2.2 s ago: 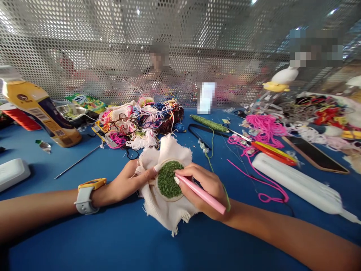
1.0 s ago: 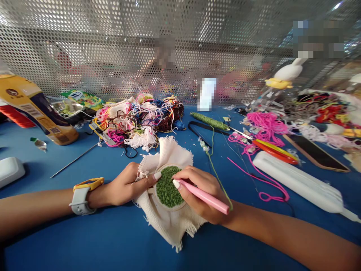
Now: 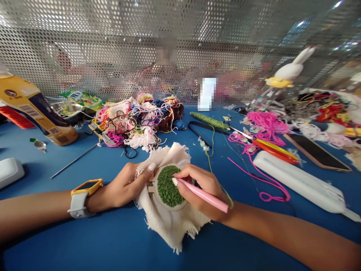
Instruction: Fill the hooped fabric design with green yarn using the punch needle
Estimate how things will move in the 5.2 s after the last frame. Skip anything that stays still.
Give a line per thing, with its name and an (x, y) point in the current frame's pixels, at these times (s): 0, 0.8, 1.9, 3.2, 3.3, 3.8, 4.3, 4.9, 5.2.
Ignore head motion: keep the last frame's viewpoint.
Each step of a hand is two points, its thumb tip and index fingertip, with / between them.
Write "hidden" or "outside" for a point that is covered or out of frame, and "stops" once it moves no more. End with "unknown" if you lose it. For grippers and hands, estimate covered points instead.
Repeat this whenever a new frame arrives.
pink punch needle: (202, 194) (204, 191) (218, 204) (216, 209) (215, 209) (214, 207) (212, 205) stops
embroidery hoop with white fabric and green design: (171, 186) (172, 186) (170, 195) stops
left hand: (155, 168)/(144, 185) (156, 165)/(158, 149) (159, 181)/(163, 169) (157, 182)/(170, 170) (157, 182)/(170, 170) (157, 181)/(168, 169) (157, 173)/(166, 166) (159, 173)/(160, 149) (159, 175)/(163, 156)
right hand: (179, 181)/(178, 183) (180, 179)/(177, 182) (188, 192)/(193, 197) (183, 192)/(181, 194) (183, 192)/(183, 196) (182, 191)/(183, 196) (182, 189)/(181, 194) stops

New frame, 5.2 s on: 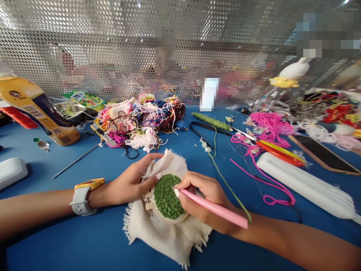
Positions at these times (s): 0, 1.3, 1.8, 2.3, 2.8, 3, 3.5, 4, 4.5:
pink punch needle: (213, 206) (212, 206) (212, 207) (212, 204) (211, 202) (210, 199) (208, 190) (206, 190) (205, 193)
left hand: (160, 176)/(164, 157) (160, 172)/(156, 169) (157, 168)/(161, 158) (155, 168)/(161, 166) (160, 181)/(167, 164) (160, 178)/(166, 160) (160, 177)/(168, 167) (163, 180)/(168, 167) (161, 175)/(167, 169)
right hand: (183, 192)/(180, 196) (182, 192)/(180, 197) (181, 194)/(181, 198) (181, 190)/(179, 194) (181, 189)/(179, 193) (179, 187)/(178, 189) (178, 186)/(179, 186) (179, 185)/(177, 186) (178, 186)/(176, 185)

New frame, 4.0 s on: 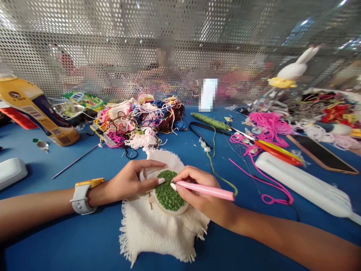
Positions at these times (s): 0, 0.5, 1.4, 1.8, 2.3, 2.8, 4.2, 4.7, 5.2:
pink punch needle: (205, 189) (204, 192) (206, 197) (209, 202) (218, 206) (219, 209) (214, 208) (223, 210) (205, 223)
left hand: (162, 180)/(167, 167) (160, 175)/(166, 169) (158, 175)/(165, 167) (157, 177)/(166, 168) (156, 177)/(166, 168) (156, 177)/(165, 169) (155, 179)/(165, 169) (154, 180)/(165, 169) (152, 183)/(167, 171)
right hand: (178, 184)/(176, 186) (177, 186)/(175, 185) (179, 186)/(175, 186) (181, 190)/(176, 188) (186, 190)/(185, 193) (186, 193)/(184, 195) (182, 190)/(177, 193) (190, 193)/(191, 197) (178, 192)/(170, 196)

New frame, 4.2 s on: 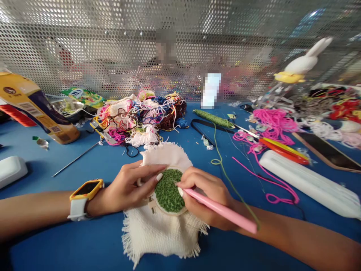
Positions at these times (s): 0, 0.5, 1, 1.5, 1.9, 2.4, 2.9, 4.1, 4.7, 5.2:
pink punch needle: (218, 209) (229, 211) (208, 224) (232, 219) (208, 215) (236, 209) (230, 210) (220, 204) (212, 211) (221, 215)
right hand: (185, 190)/(179, 193) (193, 193)/(194, 197) (180, 192)/(172, 196) (193, 195)/(195, 201) (180, 191)/(175, 195) (193, 190)/(199, 199) (190, 194)/(190, 195) (185, 190)/(186, 193) (181, 191)/(182, 199) (187, 192)/(193, 202)

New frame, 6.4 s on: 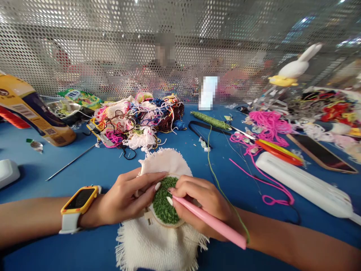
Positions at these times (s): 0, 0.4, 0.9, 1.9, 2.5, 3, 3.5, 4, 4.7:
pink punch needle: (209, 220) (214, 222) (193, 203) (221, 212) (221, 213) (210, 202) (222, 205) (200, 218) (200, 217)
left hand: (154, 187)/(166, 175) (155, 189)/(169, 176) (156, 188)/(168, 176) (155, 185)/(166, 174) (155, 185)/(167, 174) (155, 183)/(167, 172) (155, 183)/(167, 172) (154, 182)/(164, 166) (154, 180)/(163, 164)
right hand: (177, 197)/(183, 210) (181, 200)/(189, 208) (167, 196)/(173, 200) (185, 195)/(189, 202) (183, 197)/(185, 203) (175, 192)/(180, 198) (183, 191)/(190, 200) (171, 199)/(171, 197) (169, 208)/(169, 197)

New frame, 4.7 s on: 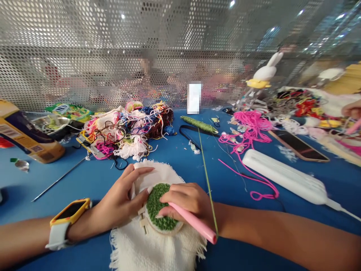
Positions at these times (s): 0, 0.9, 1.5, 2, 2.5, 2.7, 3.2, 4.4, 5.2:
pink punch needle: (192, 221) (185, 218) (181, 217) (179, 216) (176, 215) (178, 217) (178, 219) (183, 223) (183, 222)
green yarn skein: (199, 124) (199, 124) (204, 125) (229, 135) (230, 126) (200, 121) (191, 117) (178, 127) (183, 134)
left hand: (146, 188)/(153, 171) (144, 180)/(155, 166) (219, 155)/(209, 152) (196, 166)/(227, 152) (187, 199)/(212, 182) (175, 144)/(184, 141) (185, 129)/(186, 123) (160, 34)/(161, 32) (177, 87)/(181, 80)
right hand: (161, 215)/(162, 204) (169, 206)/(163, 206) (166, 208)/(162, 207) (165, 211)/(163, 208) (163, 213)/(162, 207) (165, 208)/(163, 208) (165, 210)/(164, 209) (167, 209)/(163, 209) (165, 211)/(164, 212)

